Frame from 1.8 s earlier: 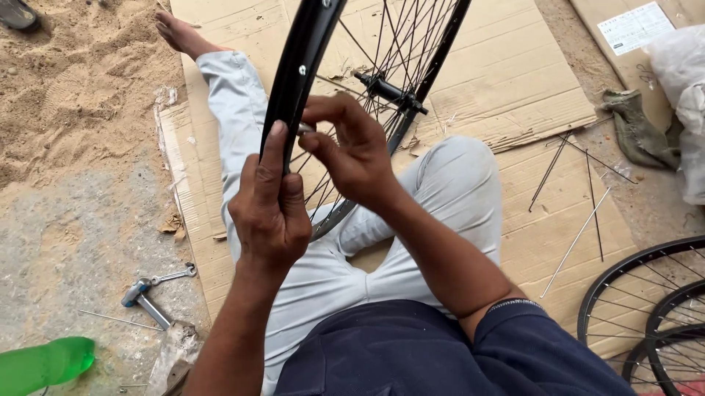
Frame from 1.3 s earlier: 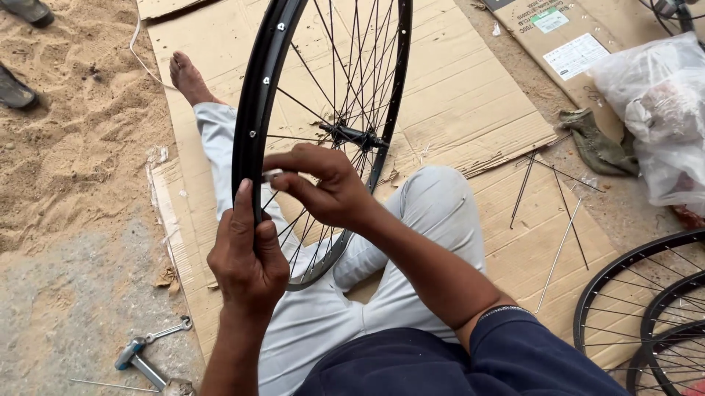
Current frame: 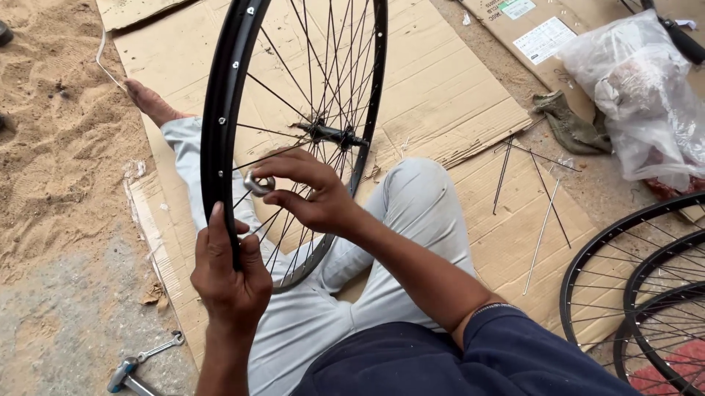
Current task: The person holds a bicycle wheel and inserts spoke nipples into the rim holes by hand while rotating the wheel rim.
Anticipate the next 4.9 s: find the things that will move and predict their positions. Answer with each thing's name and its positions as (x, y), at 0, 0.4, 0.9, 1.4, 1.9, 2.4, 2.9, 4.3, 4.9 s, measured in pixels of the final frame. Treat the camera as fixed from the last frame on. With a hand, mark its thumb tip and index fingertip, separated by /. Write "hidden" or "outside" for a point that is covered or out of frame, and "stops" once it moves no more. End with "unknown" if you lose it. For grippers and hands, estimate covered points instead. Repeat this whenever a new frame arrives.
black spoked bicycle wheel: (317, 131) (325, 141) (328, 138) (330, 141) (329, 144) (334, 142) (309, 136) (315, 143) (312, 145)
small round metal spoke wrench: (260, 184) (235, 198) (246, 203) (252, 200) (287, 206) (275, 221) (236, 208) (249, 203) (272, 204)
left hand: (247, 234)/(217, 205) (223, 230)/(211, 202) (232, 230)/(219, 202) (241, 225)/(229, 198) (249, 255)/(227, 227) (258, 251)/(245, 222) (230, 239)/(212, 213) (242, 238)/(226, 204) (253, 237)/(236, 206)
right hand: (270, 204)/(267, 172) (227, 203)/(215, 180) (224, 212)/(210, 179) (241, 217)/(234, 190) (291, 218)/(288, 194) (249, 222)/(248, 191) (243, 224)/(228, 180) (254, 205)/(241, 199) (236, 213)/(224, 180)

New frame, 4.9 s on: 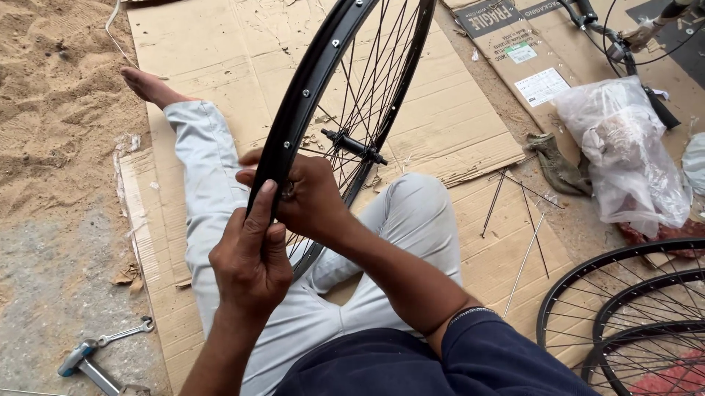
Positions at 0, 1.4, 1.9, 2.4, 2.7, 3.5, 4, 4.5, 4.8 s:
black spoked bicycle wheel: (346, 136) (346, 141) (349, 135) (348, 140) (354, 141) (367, 151) (357, 145) (349, 147) (351, 144)
small round metal spoke wrench: (289, 189) (311, 169) (296, 179) (291, 186) (310, 187) (340, 190) (314, 183) (301, 188) (314, 191)
left hand: (272, 216)/(262, 183) (273, 211)/(261, 175) (281, 208)/(273, 172) (275, 211)/(266, 177) (293, 214)/(283, 178) (304, 234)/(293, 193) (291, 223)/(283, 184) (278, 218)/(268, 182) (294, 226)/(284, 189)
right hand: (253, 192)/(245, 158) (330, 157)/(327, 144) (274, 182)/(278, 151) (273, 188)/(273, 162) (279, 191)/(294, 173) (332, 201)/(338, 167) (267, 182)/(270, 154) (303, 194)/(290, 167) (273, 193)/(273, 172)

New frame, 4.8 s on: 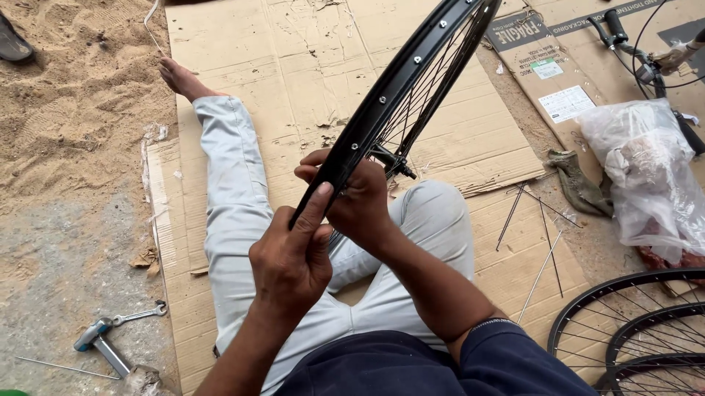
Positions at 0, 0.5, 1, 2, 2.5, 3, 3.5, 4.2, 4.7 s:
small round metal spoke wrench: (343, 189) (336, 178) (333, 187) (327, 203) (301, 193) (319, 196) (322, 181) (314, 177) (323, 198)
left hand: (324, 220)/(318, 183) (320, 218)/(314, 181) (331, 210)/(319, 166) (320, 220)/(310, 188) (291, 214)/(283, 186) (308, 206)/(300, 178) (314, 203)/(303, 165) (302, 201)/(296, 177) (316, 212)/(310, 186)
right hand: (303, 187)/(305, 167) (331, 179)/(339, 149) (334, 186)/(353, 139) (336, 210)/(321, 183) (299, 205)/(301, 164) (296, 202)/(303, 187) (305, 202)/(312, 158) (326, 178)/(297, 170) (296, 197)/(297, 169)

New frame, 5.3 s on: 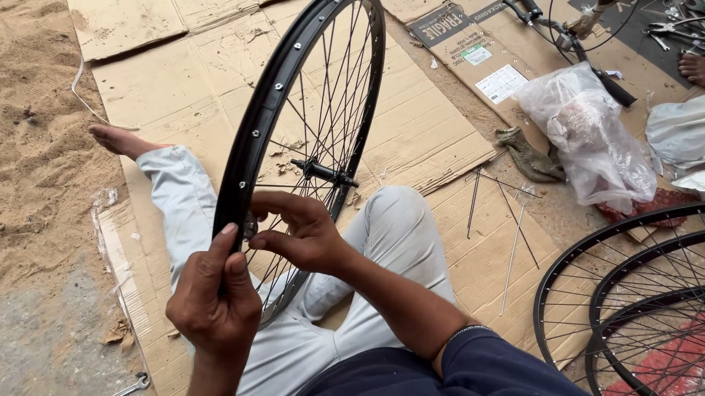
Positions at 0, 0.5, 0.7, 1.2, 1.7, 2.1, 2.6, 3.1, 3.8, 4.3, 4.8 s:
black spoked bicycle wheel: (317, 165) (319, 160) (318, 164) (322, 163) (307, 162) (297, 164) (295, 169) (303, 168) (294, 162) (288, 163) (276, 171)
small round metal spoke wrench: (250, 228) (253, 225) (256, 230) (277, 213) (292, 200) (258, 221) (268, 235) (278, 236) (265, 230) (263, 199) (235, 211)
left hand: (237, 247)/(225, 224) (242, 249)/(230, 227) (250, 253)/(238, 231) (266, 245)/(251, 219) (248, 259)/(229, 225) (245, 263)/(228, 230) (253, 273)/(233, 244) (261, 274)/(242, 244) (254, 264)/(233, 234) (259, 255)/(226, 222) (232, 257)/(208, 226)
right hand: (237, 240)/(228, 211) (259, 232)/(246, 207) (249, 248)/(233, 215) (247, 230)/(249, 204) (295, 207)/(293, 181) (263, 221)/(245, 212) (265, 252)/(254, 216) (241, 241)/(240, 211) (260, 249)/(232, 213) (261, 217)/(258, 177) (227, 228)/(208, 195)

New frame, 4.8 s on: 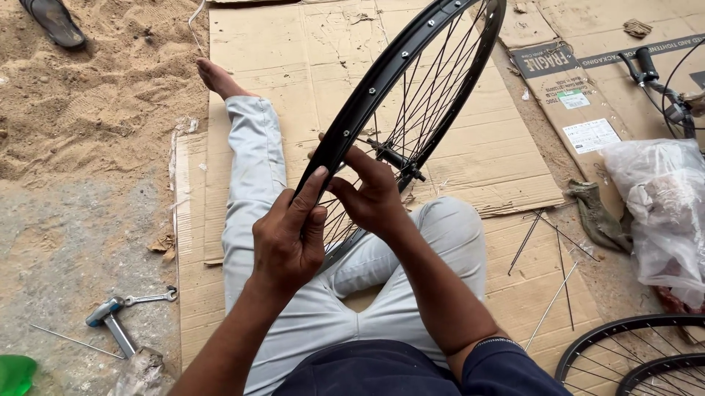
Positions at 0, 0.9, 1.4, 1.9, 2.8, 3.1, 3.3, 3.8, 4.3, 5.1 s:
small round metal spoke wrench: (339, 168) (342, 173) (343, 175) (341, 185) (349, 185) (363, 159) (369, 152) (350, 166) (330, 181) (357, 192)
left hand: (326, 206)/(321, 170) (325, 199)/(319, 163) (326, 204)/(320, 166) (332, 211)/(327, 174) (331, 213)/(329, 179) (343, 207)/(334, 171) (339, 221)/(328, 188) (323, 209)/(321, 175) (321, 205)/(317, 170) (339, 213)/(335, 176)
right hand: (325, 180)/(324, 145) (342, 160)/(327, 153) (350, 171)/(335, 147) (325, 182)/(322, 160) (330, 181)/(325, 159) (331, 165)/(343, 149) (360, 158)/(355, 139) (343, 178)/(335, 160) (326, 190)/(326, 168) (331, 187)/(332, 163)

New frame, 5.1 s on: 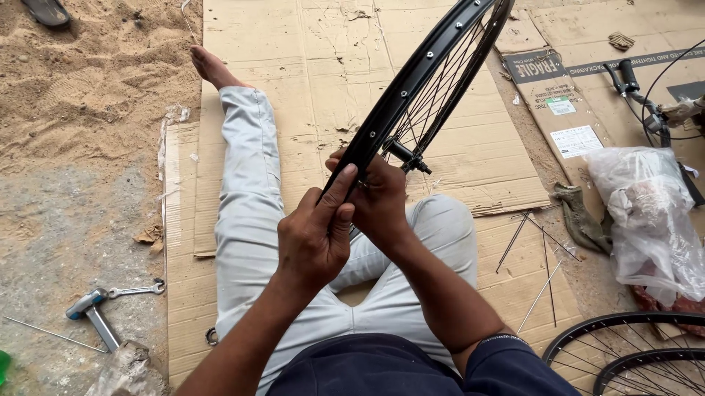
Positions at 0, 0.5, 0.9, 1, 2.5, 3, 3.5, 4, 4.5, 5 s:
black spoked bicycle wheel: (405, 140) (404, 134) (408, 136) (407, 133) (388, 136) (391, 139) (388, 140) (391, 144) (397, 140) (399, 137)
small round metal spoke wrench: (362, 185) (353, 175) (358, 176) (355, 173) (374, 167) (356, 168) (337, 169) (335, 174) (336, 172) hidden
left hand: (348, 202)/(347, 166) (343, 195)/(340, 159) (346, 194)/(345, 158) (346, 193)/(343, 157) (327, 201)/(320, 163) (329, 199)/(324, 163) (323, 197)/(317, 160) (324, 200)/(321, 164) (323, 196)/(320, 160) (336, 198)/(334, 161)
right hand: (337, 178)/(339, 155) (359, 179)/(368, 159) (341, 164)/(342, 149) (345, 181)/(342, 156) (367, 168)/(370, 159) (350, 161)/(335, 152) (348, 161)/(333, 152) (338, 178)/(334, 150) (331, 180)/(336, 149) (318, 177)/(332, 154)

